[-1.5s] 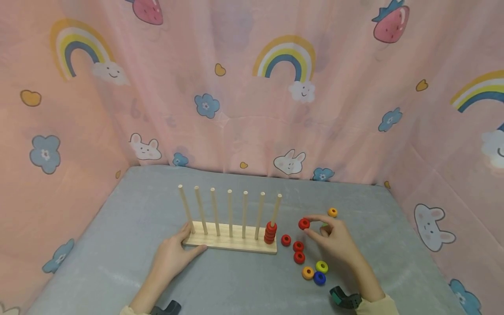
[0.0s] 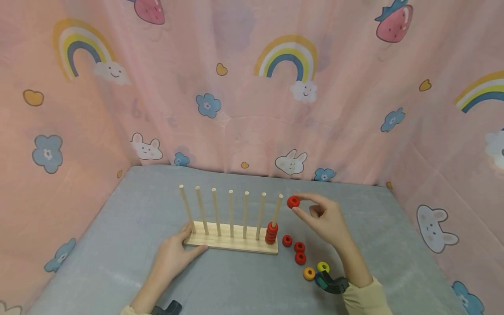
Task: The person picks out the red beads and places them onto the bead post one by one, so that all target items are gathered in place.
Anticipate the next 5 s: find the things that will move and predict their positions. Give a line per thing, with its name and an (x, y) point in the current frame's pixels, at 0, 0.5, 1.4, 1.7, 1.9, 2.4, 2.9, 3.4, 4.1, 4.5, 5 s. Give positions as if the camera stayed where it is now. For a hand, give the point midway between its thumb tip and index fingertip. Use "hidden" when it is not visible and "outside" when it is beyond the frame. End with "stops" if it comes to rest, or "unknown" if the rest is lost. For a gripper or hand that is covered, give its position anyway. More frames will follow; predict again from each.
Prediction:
red wooden bead: (294, 202) (292, 197) (293, 192) (289, 193) (288, 193) (282, 195) (281, 195) stops
right hand: (299, 203) (296, 198) (299, 193) (296, 194) (294, 194) (288, 196) (287, 197) stops

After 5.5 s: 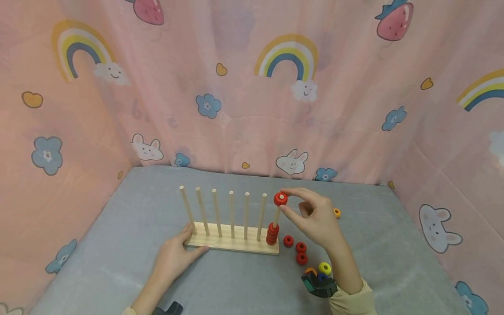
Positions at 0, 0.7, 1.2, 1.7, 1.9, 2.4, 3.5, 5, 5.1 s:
red wooden bead: (280, 199) (274, 223) stops
right hand: (287, 200) (287, 200) (286, 200) (304, 199) (314, 204) (319, 220) (307, 242) stops

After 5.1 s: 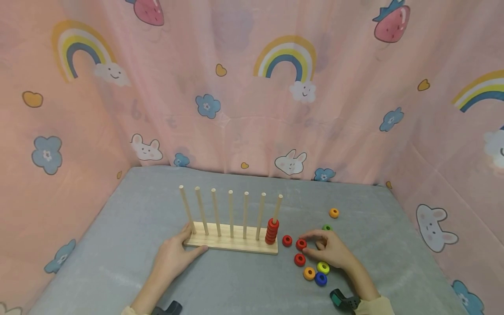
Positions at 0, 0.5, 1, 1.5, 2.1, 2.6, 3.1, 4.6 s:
red wooden bead: (302, 244) (302, 243) (303, 242) (303, 235) (299, 216) (298, 202) (295, 194) (280, 196)
right hand: (307, 243) (307, 241) (307, 241) (308, 235) (304, 217) (303, 203) (301, 196) (287, 197)

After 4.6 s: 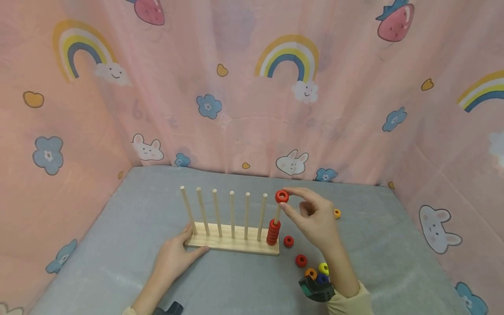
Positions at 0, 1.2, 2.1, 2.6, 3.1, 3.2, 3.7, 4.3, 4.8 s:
red wooden bead: (282, 197) (281, 199) (281, 200) (281, 199) (276, 219) stops
right hand: (288, 198) (287, 201) (288, 201) (288, 201) (287, 201) (287, 201) (289, 200) (308, 207) (306, 225)

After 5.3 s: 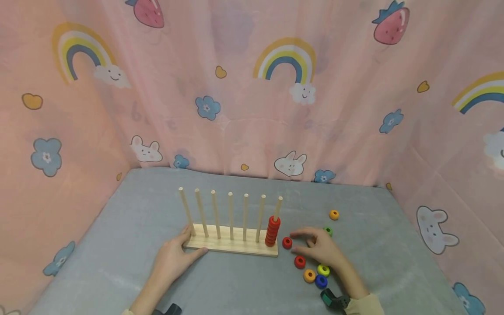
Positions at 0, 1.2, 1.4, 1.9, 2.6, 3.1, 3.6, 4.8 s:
red wooden bead: (287, 242) (289, 240) (291, 238) (295, 236) (297, 225) (295, 218) (294, 205) (291, 194)
right hand: (296, 241) (295, 240) (297, 239) (300, 236) (302, 225) (300, 218) (299, 205) (297, 197)

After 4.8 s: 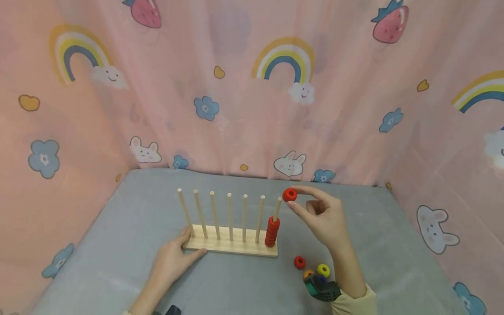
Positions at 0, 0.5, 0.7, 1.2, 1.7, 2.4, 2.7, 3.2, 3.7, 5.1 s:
red wooden bead: (290, 195) (283, 196) (280, 196) (282, 196) (280, 197) (279, 200) (279, 200) (279, 200) (279, 200) (275, 216)
right hand: (296, 197) (289, 198) (287, 198) (288, 198) (286, 199) (285, 202) (285, 202) (285, 202) (285, 201) (310, 216)

